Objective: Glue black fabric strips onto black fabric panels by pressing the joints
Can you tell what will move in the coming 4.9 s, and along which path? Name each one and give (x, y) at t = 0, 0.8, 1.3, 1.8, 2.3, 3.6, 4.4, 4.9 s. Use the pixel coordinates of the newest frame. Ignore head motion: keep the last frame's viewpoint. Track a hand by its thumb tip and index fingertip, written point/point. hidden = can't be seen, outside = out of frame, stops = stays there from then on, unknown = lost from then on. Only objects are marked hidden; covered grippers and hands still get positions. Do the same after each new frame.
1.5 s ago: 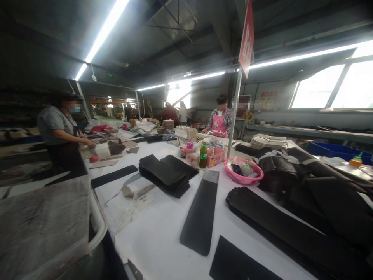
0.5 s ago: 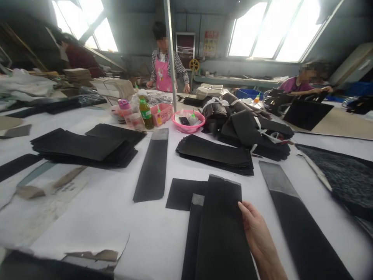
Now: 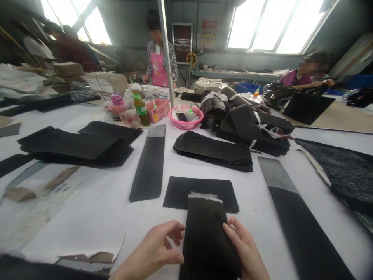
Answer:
black fabric panel with glued edge: (209, 240) (218, 239) (208, 240) (203, 237) (202, 228) (203, 224) stops
right hand: (226, 225)/(226, 226) (237, 209)/(237, 206) (223, 204)/(222, 205) (217, 212)/(217, 218) (220, 210)/(219, 217) (218, 202)/(220, 211) stops

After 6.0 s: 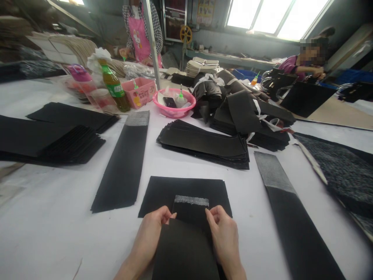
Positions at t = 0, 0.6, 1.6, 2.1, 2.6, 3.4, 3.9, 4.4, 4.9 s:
black fabric panel with glued edge: (187, 243) (187, 243) (187, 245) (187, 247) (188, 248) (190, 250) (186, 257) (186, 254) (191, 263)
left hand: (177, 213)/(167, 228) (177, 213)/(166, 226) (176, 213)/(167, 225) (175, 213)/(167, 225) (170, 216)/(168, 220) (170, 216)/(183, 203) (175, 215)/(184, 204) (174, 215)/(183, 205) (173, 215)/(182, 207)
right hand: (208, 209)/(211, 220) (208, 209)/(210, 220) (208, 209)/(210, 220) (208, 210)/(211, 220) (208, 210)/(211, 220) (209, 211)/(214, 216) (199, 222)/(190, 213) (208, 228)/(198, 212) (209, 222)/(204, 211)

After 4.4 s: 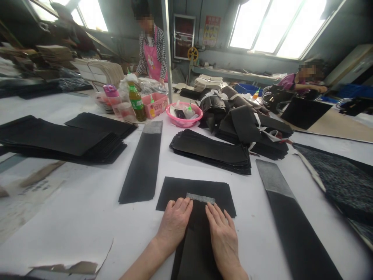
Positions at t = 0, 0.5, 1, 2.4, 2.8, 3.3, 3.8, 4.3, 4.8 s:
black fabric panel with glued edge: (198, 241) (202, 248) (202, 246) (204, 246) stops
left hand: (186, 209)/(194, 201) (185, 209)/(193, 203) (189, 201)/(189, 203) (191, 200)/(199, 194) (192, 202)/(198, 197) (193, 204)/(199, 198) (193, 204)/(201, 198) (192, 204)/(203, 198) (193, 204)/(205, 198)
right hand: (216, 221)/(206, 208) (217, 216)/(212, 207) (205, 200)/(201, 196) (205, 202)/(201, 201) (206, 204)/(200, 200) (207, 205)/(201, 200) (210, 205)/(204, 201) (213, 206)/(207, 201) (214, 205)/(210, 202)

